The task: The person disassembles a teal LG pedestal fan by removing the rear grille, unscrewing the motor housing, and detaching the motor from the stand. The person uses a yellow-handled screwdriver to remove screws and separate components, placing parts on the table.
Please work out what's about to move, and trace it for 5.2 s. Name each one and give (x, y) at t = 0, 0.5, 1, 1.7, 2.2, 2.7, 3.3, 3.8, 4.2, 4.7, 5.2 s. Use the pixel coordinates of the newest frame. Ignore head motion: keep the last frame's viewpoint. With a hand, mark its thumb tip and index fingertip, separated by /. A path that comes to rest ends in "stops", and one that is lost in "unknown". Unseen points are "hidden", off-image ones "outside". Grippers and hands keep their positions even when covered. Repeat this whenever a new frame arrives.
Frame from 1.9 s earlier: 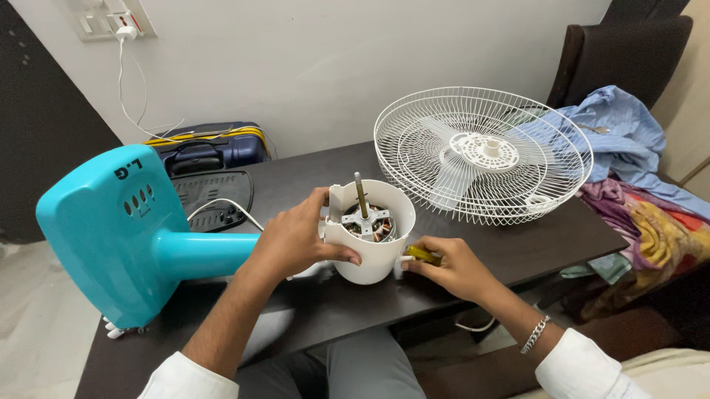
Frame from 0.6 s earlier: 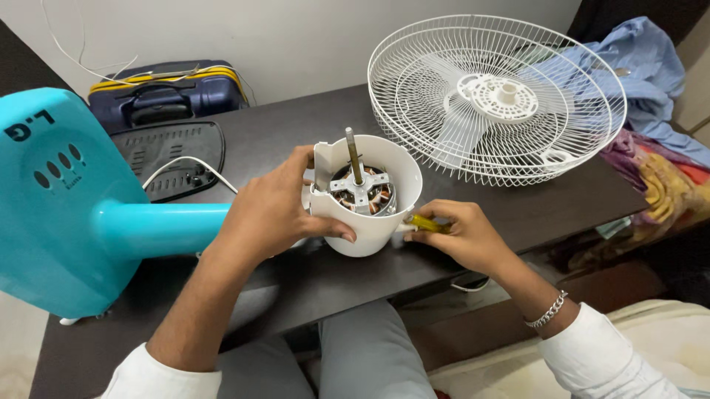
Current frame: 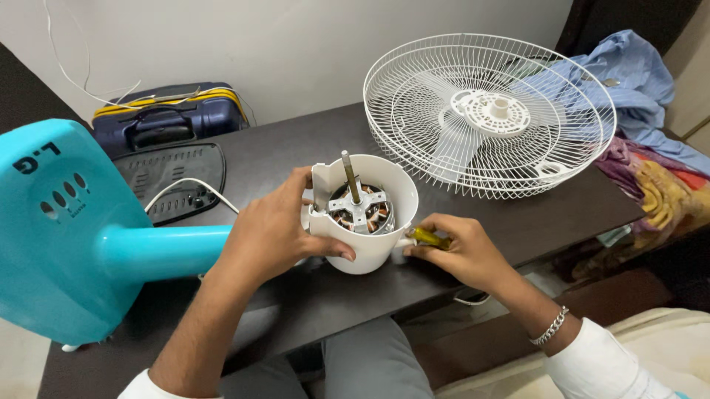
right hand: (410, 252)/(414, 234) (411, 253)/(412, 234) (412, 251)/(414, 233) (413, 246)/(420, 241) (411, 248)/(417, 243) (413, 246)/(420, 243) (414, 249)/(423, 245) (417, 255)/(419, 244) (415, 257)/(415, 238) (413, 260)/(415, 231) (417, 238)/(418, 246)

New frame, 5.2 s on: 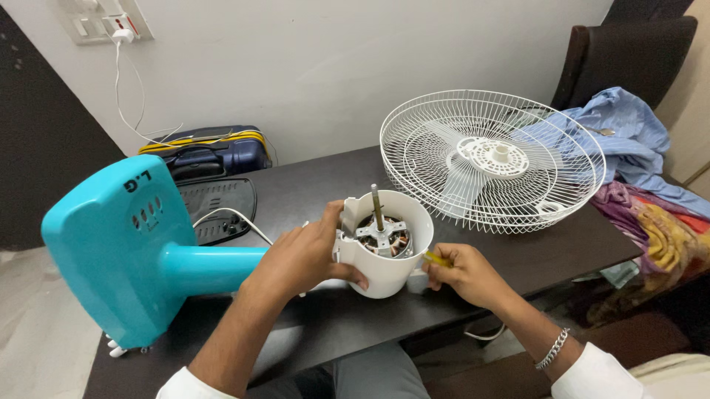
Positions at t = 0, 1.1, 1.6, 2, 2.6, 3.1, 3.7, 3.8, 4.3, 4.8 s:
teal fan stand with motor: (177, 268) (168, 273) (169, 272) (178, 274) (179, 269) (158, 271) (104, 268) (97, 265) (110, 269) (122, 272)
white plastic motor housing: (386, 260) (379, 256) (380, 257) (384, 258) (380, 256) (379, 264) (411, 249) (419, 251) (538, 165) (542, 131)
yellow-handled screwdriver: (438, 259) (549, 168) (576, 169) (455, 231) (433, 237) (431, 241) (450, 231) (462, 233) (603, 154) (554, 121)
small white oscillation knob: (419, 274) (508, 197) (549, 196) stops
left hand: (367, 288)/(343, 205) (365, 286)/(338, 204) (365, 286)/(337, 207) (354, 289)/(334, 223) (324, 275)/(301, 253) (316, 269)/(293, 254) (283, 238)/(277, 220) (276, 235)/(272, 216) (286, 239)/(269, 224) (294, 247)/(272, 230)
right hand: (427, 265)/(428, 273) (511, 194)/(537, 159) (557, 163)/(549, 182) (415, 288)/(440, 218) (379, 276)/(416, 223) (383, 286)/(420, 231) (411, 295)/(438, 216) (426, 300)/(445, 212) (531, 216)/(596, 129) (532, 168)/(567, 101)

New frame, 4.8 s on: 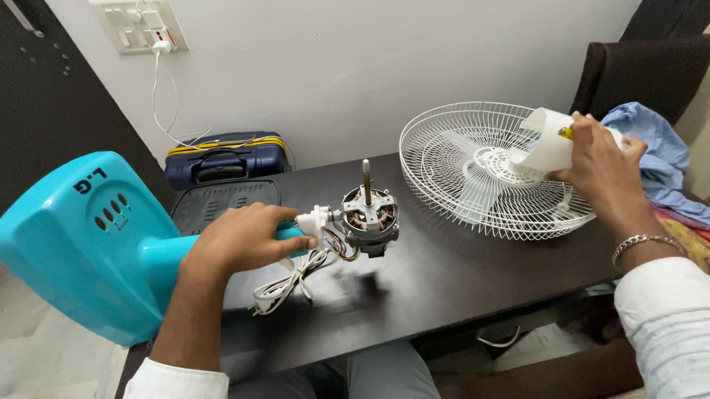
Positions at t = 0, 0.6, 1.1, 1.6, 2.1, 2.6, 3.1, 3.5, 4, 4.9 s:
teal fan stand with motor: (161, 258) (159, 259) (102, 272) (65, 283) (114, 275) (203, 266) (203, 263) (207, 250) (232, 209) (232, 219)
yellow-handled screwdriver: (567, 133) (580, 129) (435, 256) (320, 267) (418, 205) (427, 220) (423, 221) (431, 221) (454, 223) (451, 219)
bundled white power cord: (292, 282) (292, 282) (292, 282) (292, 282) (292, 282) (292, 282) (292, 282) (292, 282) (276, 285) (144, 308)
left hand: (315, 244)/(293, 227) (314, 246)/(292, 233) (266, 237)/(254, 219) (244, 241)/(229, 223) (285, 252)/(269, 233) (342, 261)/(320, 243) (330, 254)/(327, 225) (298, 334)/(295, 312) (266, 327)/(265, 307) (87, 330)/(82, 302)
right hand: (544, 178)/(579, 114) (534, 165)/(586, 128) (425, 262)/(434, 255) (330, 272)/(309, 247) (404, 224)/(407, 206) (381, 265)/(412, 208) (377, 256)/(409, 216) (385, 247)/(415, 216) (413, 238)/(438, 216) (412, 237)/(440, 216)

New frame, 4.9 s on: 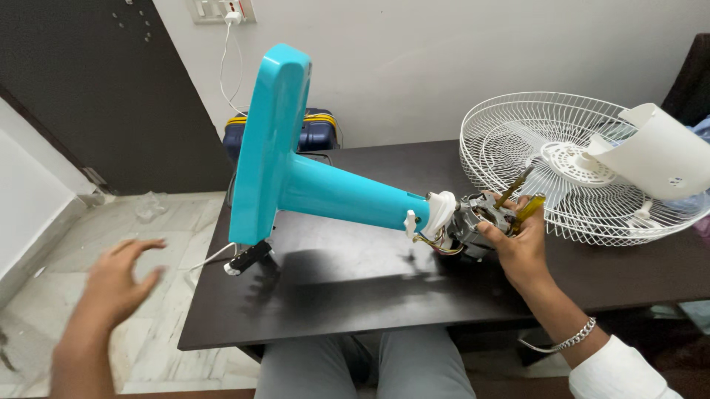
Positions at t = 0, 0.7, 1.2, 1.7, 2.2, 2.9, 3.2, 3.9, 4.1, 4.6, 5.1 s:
teal fan stand with motor: (302, 185) (298, 203) (299, 217) (299, 218) (315, 221) (298, 217) (296, 220) (296, 216) (296, 215) (293, 209) (290, 220)
yellow-handled screwdriver: (527, 211) (523, 206) (516, 203) (511, 192) (507, 198) (512, 210) (517, 214) (515, 220) (511, 220) (512, 219) (506, 205)
white wing bolt: (410, 223) (410, 223) (410, 223) (410, 223) (410, 223) (402, 227) (401, 235) stops
left hand: (163, 272)/(161, 246) (223, 252)/(227, 228) (214, 250)/(225, 233) (248, 272)/(243, 233) (299, 238)/(289, 222) (404, 248)/(399, 212) (411, 248)/(392, 224) (384, 249)/(411, 231) (385, 247)/(411, 232) (386, 248)/(387, 209) (387, 245)/(421, 228)
right hand: (482, 224)/(514, 206) (474, 223)/(508, 202) (469, 224)/(502, 200) (471, 215)/(495, 185) (467, 221)/(486, 192) (467, 222)/(493, 199) (468, 225)/(506, 210) (468, 230)/(497, 199) (467, 231)/(497, 199) (467, 230)/(501, 206) (467, 226)/(496, 202)

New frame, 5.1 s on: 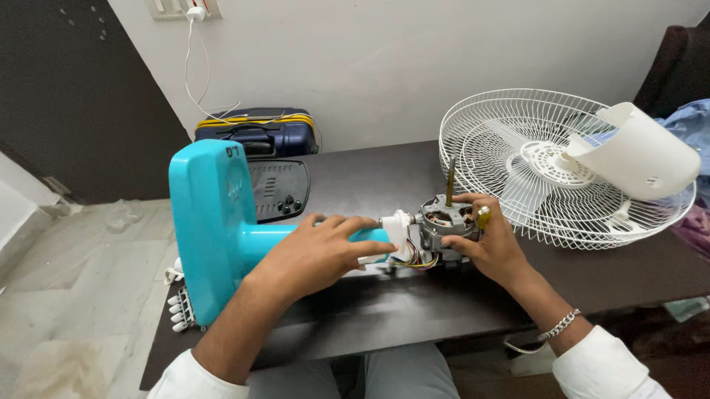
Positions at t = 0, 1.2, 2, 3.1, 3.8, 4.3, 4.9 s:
left hand: (359, 267)/(393, 248) (361, 271)/(385, 260) (380, 267)/(383, 251) (366, 275)/(379, 254) (373, 273)/(375, 251) (372, 258)/(376, 241) (373, 264)/(368, 241)
right hand: (443, 240)/(472, 214) (444, 241)/(478, 212) (446, 234)/(478, 213) (446, 237)/(473, 209) (445, 236)/(471, 208) (444, 236)/(466, 198) (442, 239)/(461, 200)

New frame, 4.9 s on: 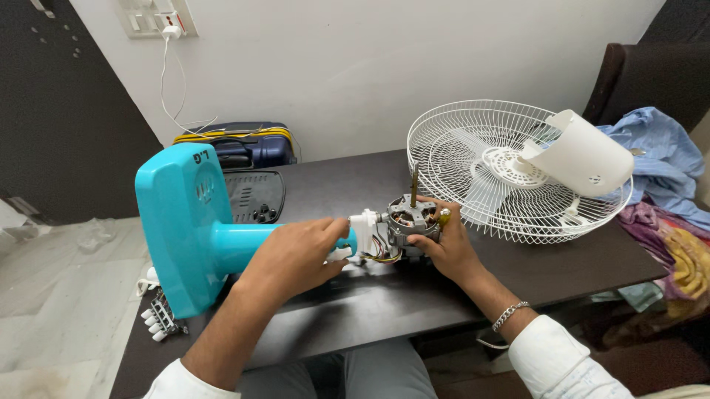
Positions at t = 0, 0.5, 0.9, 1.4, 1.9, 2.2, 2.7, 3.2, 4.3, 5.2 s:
yellow-handled screwdriver: (444, 217) (446, 217) (444, 216) (446, 215) (447, 216) (445, 216) (445, 216) (452, 232) (415, 227) (538, 191)
white wing bolt: (338, 254) (339, 252) (347, 249) (339, 248) (344, 258) (342, 249) (335, 232) (336, 235) (380, 231) hidden
left hand: (343, 261)/(338, 240) (335, 262)/(337, 243) (346, 255)/(342, 240) (343, 254)/(328, 243) (338, 268)/(357, 243) (349, 256)/(345, 242) (339, 240)/(332, 218) (339, 245)/(332, 227) (334, 264)/(332, 219) (330, 262)/(330, 222)
right hand: (409, 238)/(426, 201) (412, 235)/(436, 210) (411, 235)/(433, 204) (412, 233)/(434, 207) (414, 233)/(438, 211) (413, 233)/(436, 210) (413, 234)/(436, 209) (411, 236)/(442, 217) (386, 241)/(389, 232) (526, 213)/(539, 209)

